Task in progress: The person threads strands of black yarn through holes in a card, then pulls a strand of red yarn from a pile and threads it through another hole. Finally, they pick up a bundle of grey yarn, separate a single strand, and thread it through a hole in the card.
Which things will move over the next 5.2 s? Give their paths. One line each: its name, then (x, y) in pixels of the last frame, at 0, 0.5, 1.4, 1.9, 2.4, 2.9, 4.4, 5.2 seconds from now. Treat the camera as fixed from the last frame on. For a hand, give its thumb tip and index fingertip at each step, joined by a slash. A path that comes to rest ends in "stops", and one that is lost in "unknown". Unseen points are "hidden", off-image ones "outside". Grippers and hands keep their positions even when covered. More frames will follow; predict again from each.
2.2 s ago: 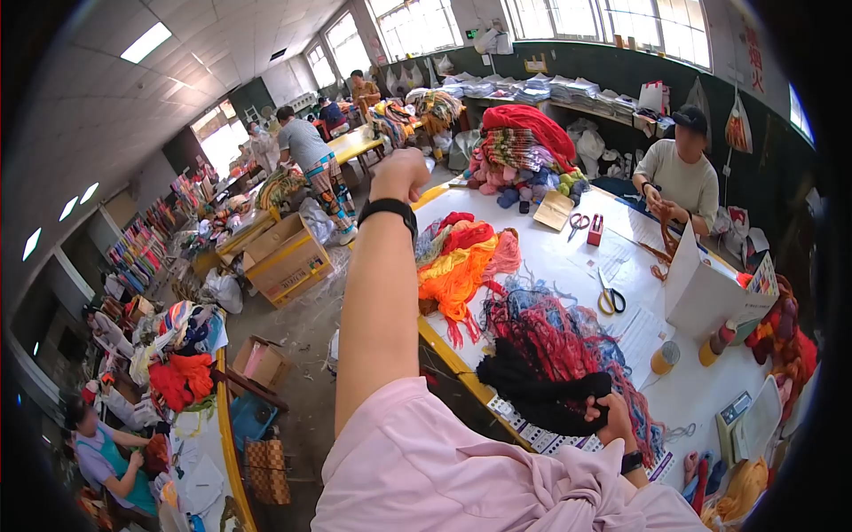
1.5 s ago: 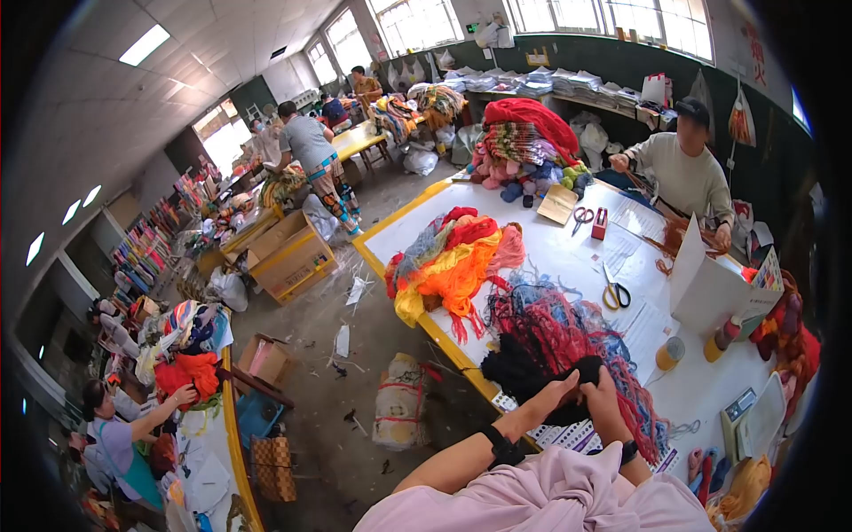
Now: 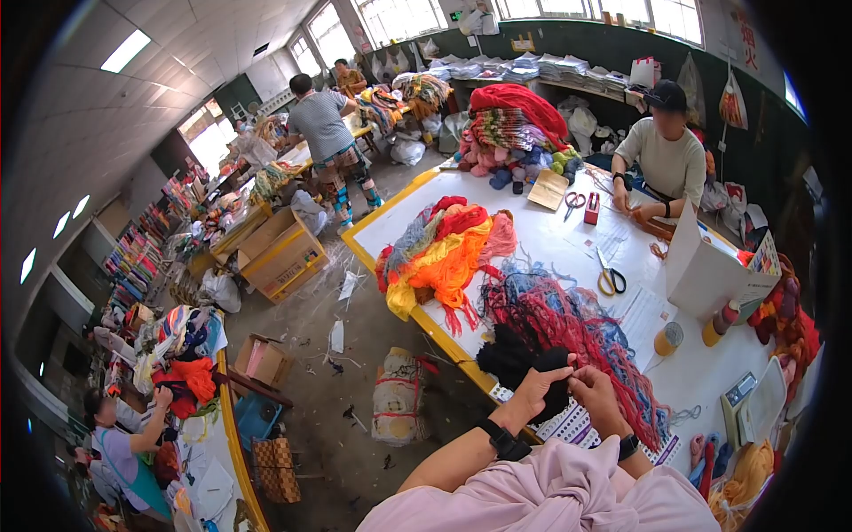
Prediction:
black yarn bundle: (527, 367) (526, 364) (551, 360) (515, 350) (507, 358) (485, 356) (493, 360) (499, 367)
left hand: (569, 369)/(572, 358) (567, 367)/(571, 352) (565, 349)/(560, 320) (476, 306)/(484, 296) (495, 318)/(500, 314) (490, 324)/(499, 327) (467, 337)/(473, 319) (482, 337)/(488, 318)
right hand: (571, 381)/(571, 383) (578, 372)/(575, 378) (583, 353)/(576, 361) (752, 332)/(753, 327) (578, 204)/(577, 205) (463, 284)/(466, 292) (351, 182)/(350, 167) (411, 160)/(420, 135)

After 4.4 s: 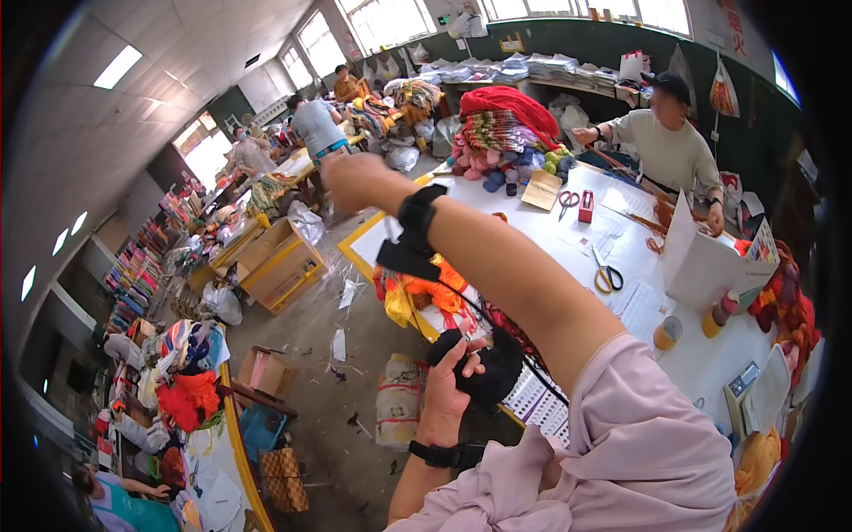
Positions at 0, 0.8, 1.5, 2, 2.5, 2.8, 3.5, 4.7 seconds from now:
black yarn bundle: (487, 364) (493, 371) (475, 375) (475, 378) (473, 348) (478, 319) (641, 407) (598, 396)
black yarn strand: hidden hidden hidden (504, 325) (663, 370) (700, 474) (721, 455) (686, 454)
left hand: (460, 343)/(466, 325) (475, 342)/(480, 323) (444, 343)/(447, 325) (456, 348)/(461, 353) (425, 284)/(433, 277) (468, 215)/(467, 191) (652, 410)/(650, 413) (634, 434)/(635, 436)
right hand: (340, 195)/(339, 180) (398, 170)/(405, 145) (415, 294)/(419, 290) (541, 263)/(539, 270) (730, 354)/(724, 356) (744, 486)/(741, 485) (744, 450)/(743, 446) (645, 440)/(645, 440)

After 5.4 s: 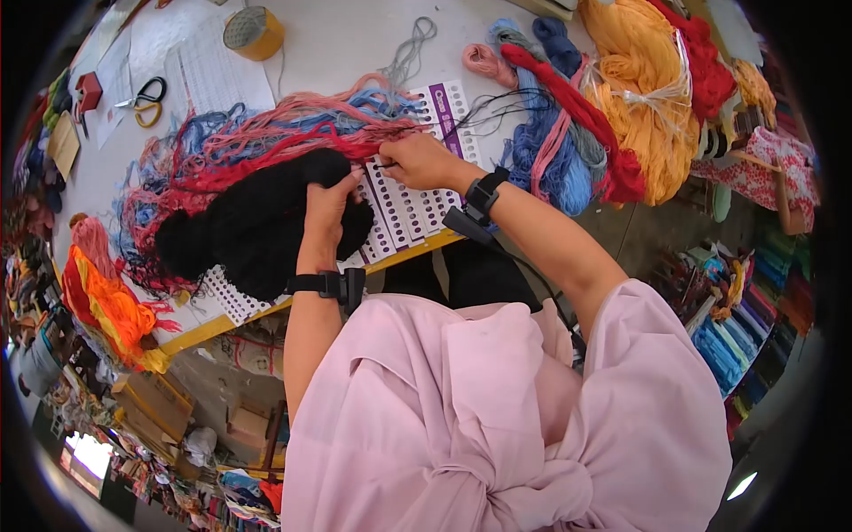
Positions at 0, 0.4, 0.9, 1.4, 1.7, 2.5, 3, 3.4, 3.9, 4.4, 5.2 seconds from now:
black yarn bundle: (266, 221) (261, 220) (218, 225) (260, 216) (258, 216) (216, 250) (236, 241) (226, 239) (230, 236) (220, 249) (126, 315)
black yarn strand: (473, 117) (476, 129) (338, 184) hidden hidden (326, 191) (330, 188) (334, 186) (335, 186) (327, 191) (308, 199)
left hand: (357, 171)/(360, 170) (347, 171)/(347, 176) (255, 195)/(259, 184) (358, 179)/(346, 190) (359, 186)/(338, 196) (169, 238)/(163, 236) (149, 237)/(182, 194) (213, 229)/(201, 204) (214, 220)/(206, 198) (221, 247)/(172, 230) (50, 370)/(54, 346)

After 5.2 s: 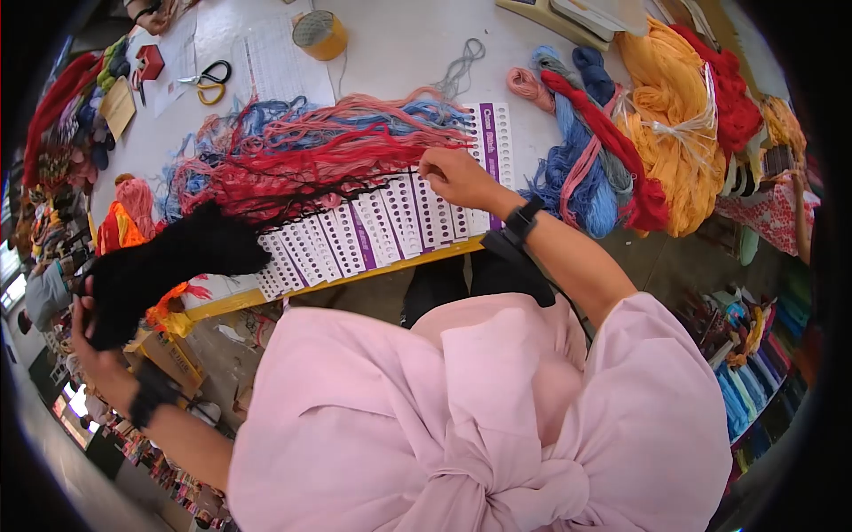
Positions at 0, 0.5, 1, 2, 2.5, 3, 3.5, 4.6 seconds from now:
black yarn bundle: (166, 266) (285, 221) (301, 219) (313, 216) (318, 217) (319, 218) (317, 218) (276, 248)
black yarn strand: hidden hidden hidden (420, 200) (423, 205) (428, 208) (421, 207) (492, 180)
left hand: (77, 298)/(86, 279) (337, 189)/(356, 166) (366, 191)/(390, 171) (413, 200)/(406, 190) (417, 203)/(413, 203) (423, 205)/(418, 199) (412, 201)/(408, 195) (211, 299)/(202, 281)
right hand: (433, 177)/(428, 173) (429, 189)/(429, 185) (406, 197)/(406, 206) (427, 201)/(423, 210) (430, 209)/(430, 215) (438, 197)/(436, 205) (428, 207)/(428, 211) (628, 145)/(629, 159)

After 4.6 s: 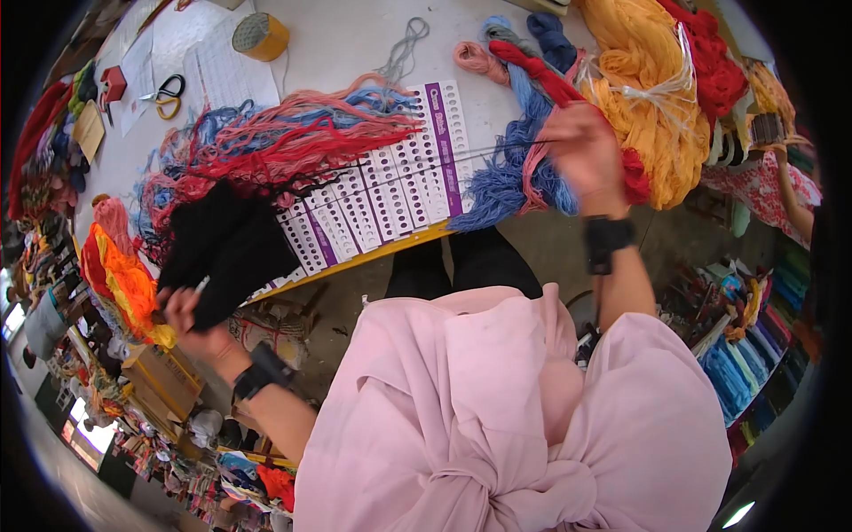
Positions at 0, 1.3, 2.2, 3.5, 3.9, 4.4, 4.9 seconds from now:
black yarn bundle: (226, 255) (278, 215) (277, 213) (255, 216) (251, 221) (252, 227) (256, 228)
black yarn strand: (433, 162) (471, 111) (474, 139) hidden hidden hidden hidden
black yarn strand: hidden hidden hidden hidden hidden (341, 187) (358, 192)
left hand: (171, 311)/(161, 295) (375, 159)/(376, 170) (372, 165)/(373, 166) (298, 181)/(320, 154) (302, 186)/(322, 162) (329, 188)/(339, 174) (321, 194)/(337, 190)
right hand: (587, 108)/(589, 125) (386, 152)/(389, 149) (393, 154)/(396, 155) (347, 180)/(345, 188) (341, 179)/(343, 186) (350, 182)/(350, 190) (376, 190)/(375, 193)

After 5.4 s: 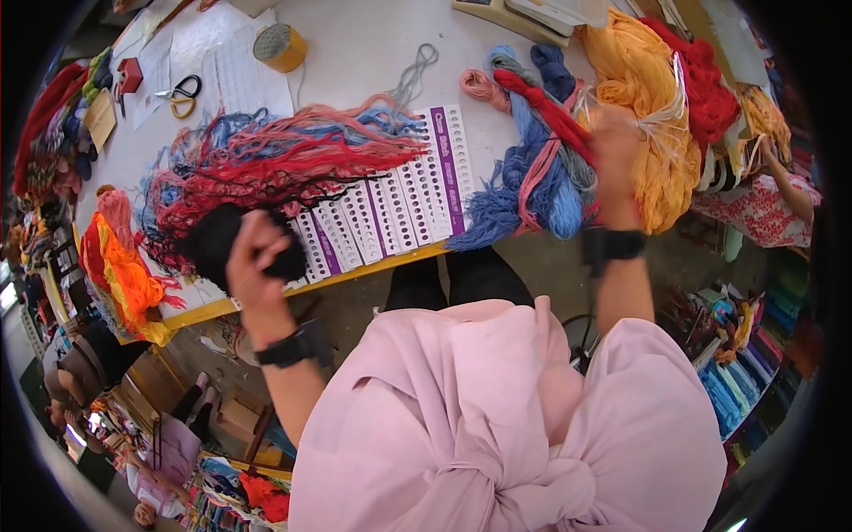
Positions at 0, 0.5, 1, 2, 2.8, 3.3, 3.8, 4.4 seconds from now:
black yarn bundle: (237, 246) (292, 218) (291, 226) (276, 228) (192, 257) (241, 249) (239, 253) (271, 218)
white and purple card with holes: (445, 166) (443, 153) (436, 173) (431, 177) (445, 163) stops
black yarn strand: (430, 156) (479, 122) (405, 166) (400, 167) (351, 185) hidden hidden hidden
left hand: (255, 217)/(257, 219) (396, 176)/(399, 178) (404, 171)/(402, 183) (392, 161)/(391, 167) (142, 245)/(141, 237) (327, 197)/(337, 192) (322, 200)/(330, 188) (358, 189)/(354, 164)
right hand: (593, 123)/(591, 119) (411, 165)/(414, 166) (408, 166)/(410, 163) (408, 166)/(413, 176) (409, 163)/(414, 172) (355, 188)/(357, 190) (339, 211)/(339, 214) (375, 178)/(373, 186)

